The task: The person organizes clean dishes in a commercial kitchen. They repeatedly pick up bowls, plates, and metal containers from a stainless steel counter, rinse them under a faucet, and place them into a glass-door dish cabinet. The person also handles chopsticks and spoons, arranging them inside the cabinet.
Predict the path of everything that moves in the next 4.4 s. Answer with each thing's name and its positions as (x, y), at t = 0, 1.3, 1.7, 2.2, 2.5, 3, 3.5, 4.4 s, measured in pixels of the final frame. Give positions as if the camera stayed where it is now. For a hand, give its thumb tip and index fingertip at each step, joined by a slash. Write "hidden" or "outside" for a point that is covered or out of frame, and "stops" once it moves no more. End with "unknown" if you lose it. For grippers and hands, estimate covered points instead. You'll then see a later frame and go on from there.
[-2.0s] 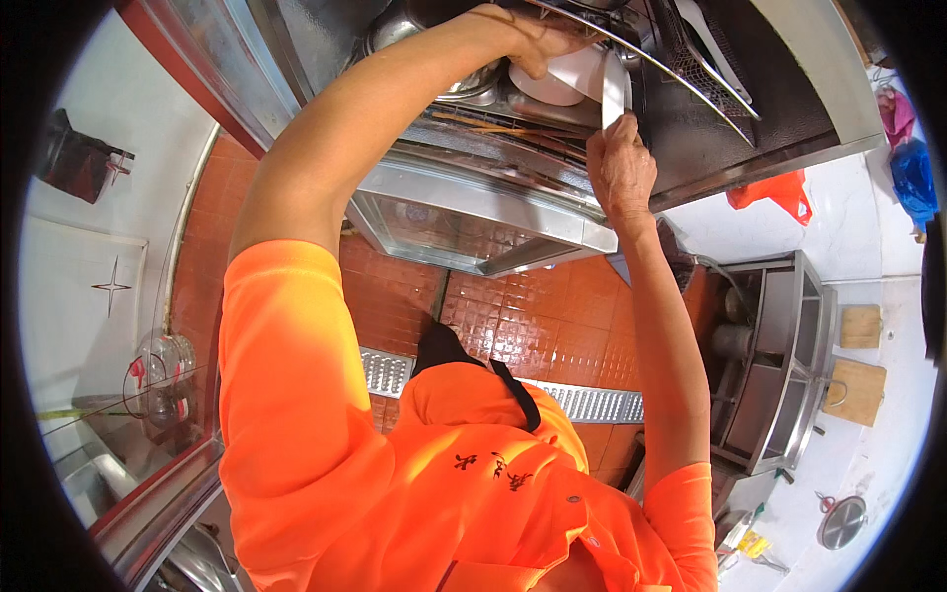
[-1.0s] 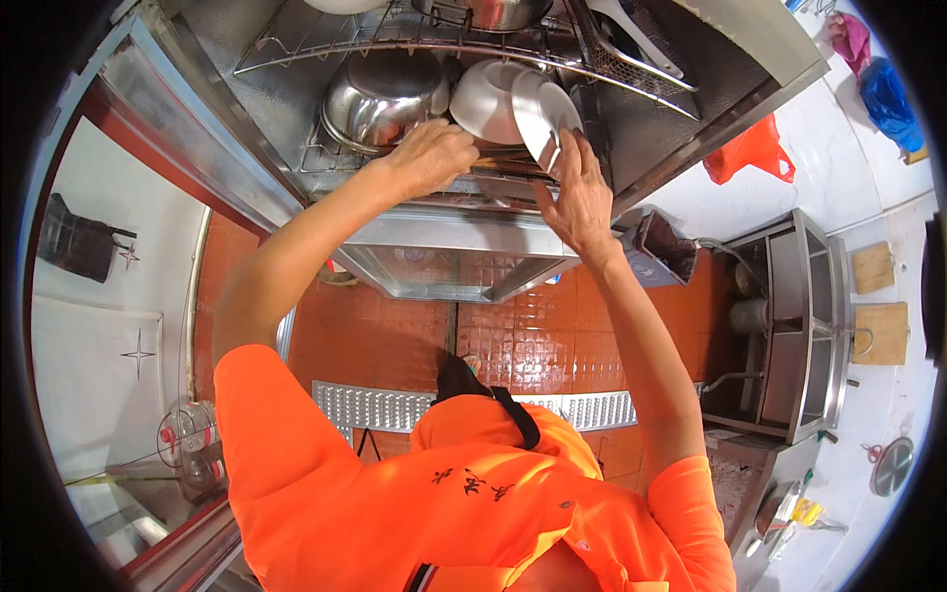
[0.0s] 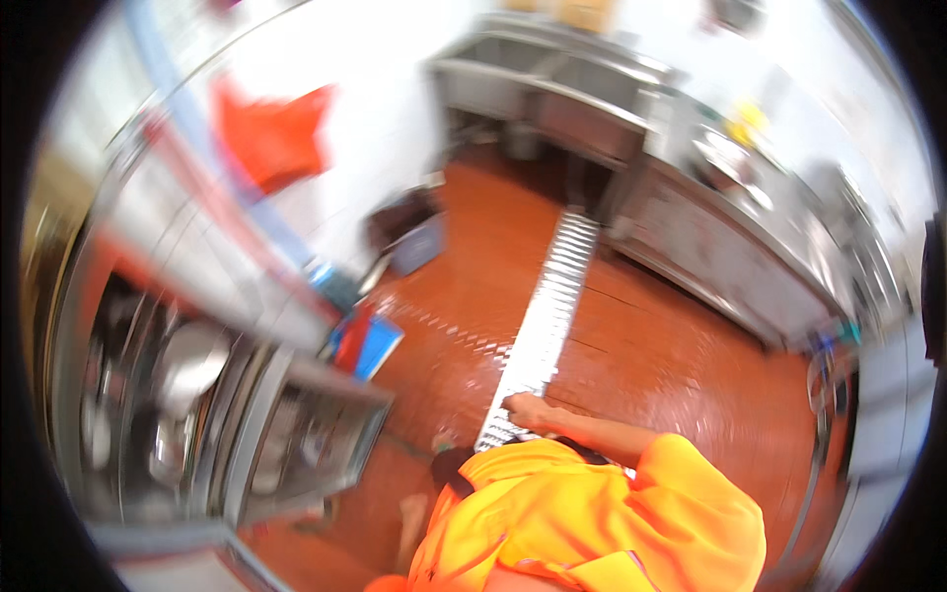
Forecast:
upper glass cabinet door: (170, 570) (170, 570) (170, 570) outside outside (146, 419) (155, 420) (155, 420)
left hand: (427, 501)/(421, 503) (549, 378)/(546, 376) outside outside outside (253, 351)/(246, 379) (262, 357)/(265, 364) (238, 493)/(254, 490)
right hand: (513, 416)/(504, 408) (686, 343)/(686, 347) (635, 295)/(629, 297) (584, 392)/(582, 393) (581, 380)/(585, 383) (597, 346)/(594, 351) unknown

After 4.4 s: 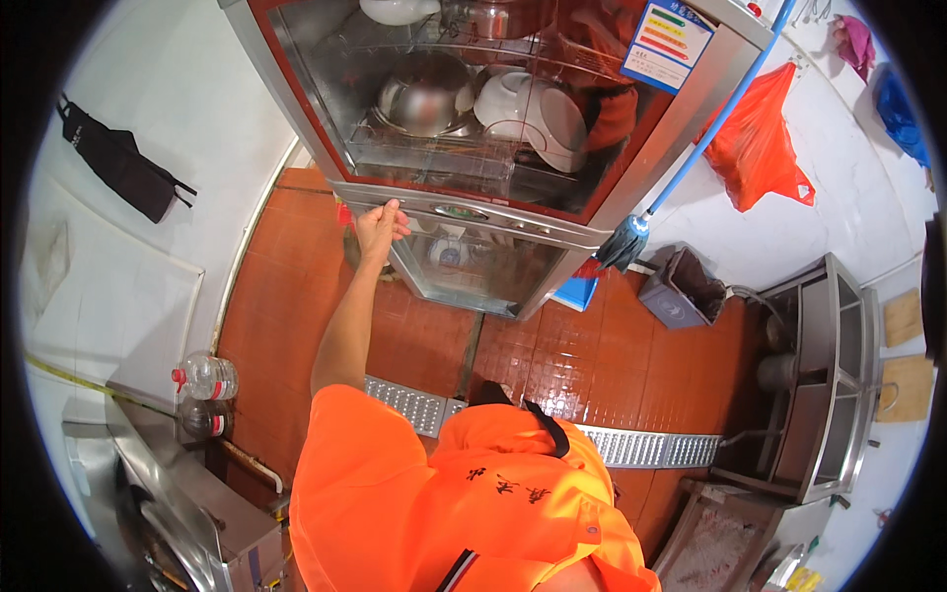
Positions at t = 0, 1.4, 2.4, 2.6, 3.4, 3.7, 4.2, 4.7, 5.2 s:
left hand: (394, 201)/(403, 217) (513, 226)/(510, 243) (534, 230)/(528, 246) (535, 231)/(529, 250) (640, 493)/(632, 495) (673, 531)/(666, 531) outside outside outside
right hand: (600, 473)/(593, 475) (591, 482)/(585, 485) (588, 488)/(582, 491) (583, 496)/(578, 499) (582, 580)/(581, 576) outside outside outside outside

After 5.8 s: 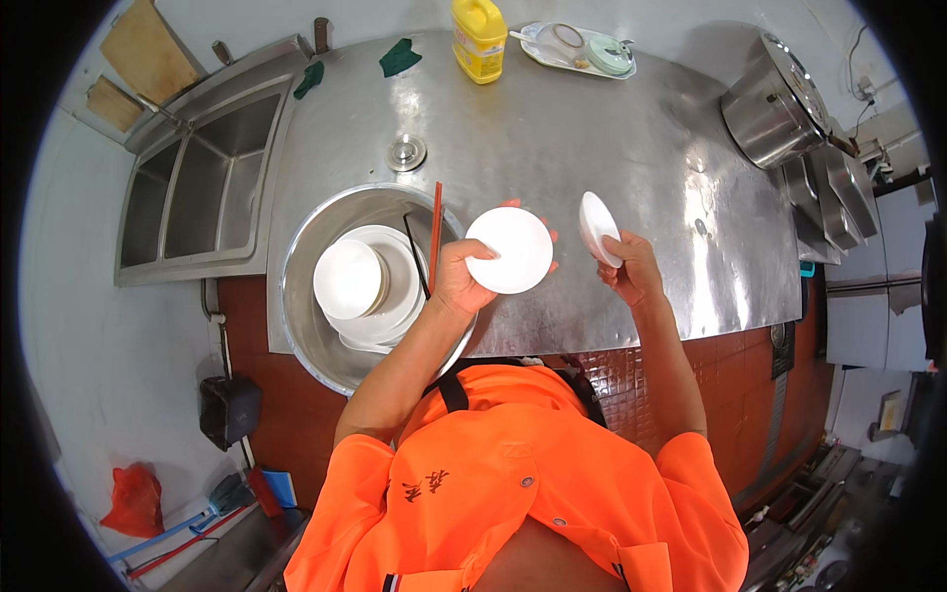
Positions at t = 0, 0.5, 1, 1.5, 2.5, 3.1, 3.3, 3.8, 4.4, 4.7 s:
small white saucer: (599, 228) (612, 215) (276, 365) (197, 419) (186, 179) (197, 141) (207, 143) (216, 154) (219, 145) (206, 150)
small white saucer: (509, 250) (521, 231) (234, 388) (210, 427) (197, 184) (208, 144) (219, 148) (231, 163) (234, 153) (218, 157)
metal faucet lever: hidden hidden hidden hidden (159, 144) (181, 134) (183, 135) (177, 130) stops
left hand: (493, 252)/(521, 205) (510, 232)/(500, 203) (222, 396)/(221, 379) (196, 425)/(201, 409) (169, 151)/(174, 150) (180, 134)/(184, 136) (181, 136)/(186, 135) (177, 130)/(181, 131) stops
right hand: (606, 236)/(598, 239) (616, 219)/(610, 217) (309, 325)/(299, 306) (207, 395)/(207, 390) (203, 180)/(211, 181) (212, 145)/(220, 146) (223, 146)/(232, 147) (232, 161)/(237, 164) (232, 156)/(238, 156) (217, 160)/(221, 160)

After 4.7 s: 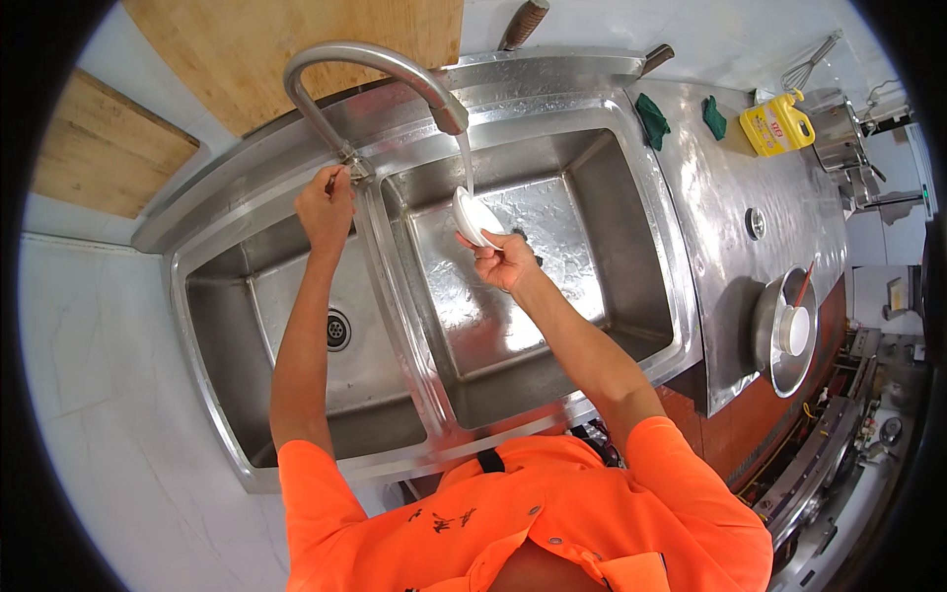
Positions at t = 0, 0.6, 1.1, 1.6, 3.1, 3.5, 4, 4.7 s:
small white saucer: (479, 216) (534, 240) (587, 282) (569, 299) (811, 384) (791, 362) (780, 357) (782, 353)
small white saucer: (468, 222) (527, 242) (576, 285) (557, 302) (808, 382) (787, 362) (775, 358) (777, 355)
black and silver chopsticks: hidden hidden hidden hidden (806, 326) (806, 326) (806, 326) (794, 302)
metal faucet lever: (343, 176) (336, 195) (336, 195) (345, 156) hidden hidden hidden hidden
left hand: (346, 170)/(346, 172) (392, 249)/(384, 228) (335, 202)/(339, 202) (367, 153)/(321, 134) (778, 346)/(781, 330) (779, 312)/(785, 294) (760, 305)/(758, 286) (758, 308)/(749, 288)
right hand: (481, 230)/(469, 226) (548, 256)/(552, 239) (592, 299)/(596, 272) (574, 309)/(578, 283) (809, 382)/(811, 378) (791, 343)/(788, 341) (778, 344)/(773, 342) (778, 311)/(779, 309)

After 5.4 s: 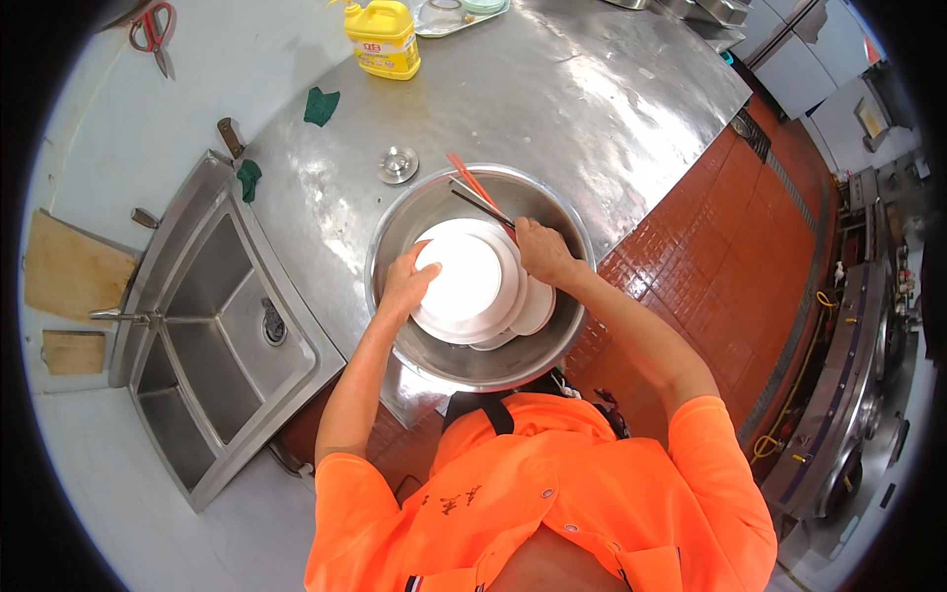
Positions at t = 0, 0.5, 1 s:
black and silver chopsticks: (482, 204) (550, 158) (584, 294)
left hand: (435, 267)/(430, 242) (442, 262)/(436, 238) (535, 312)/(545, 304)
right hand: (524, 239)/(524, 234) (551, 196)/(541, 200) (587, 337)/(564, 335)

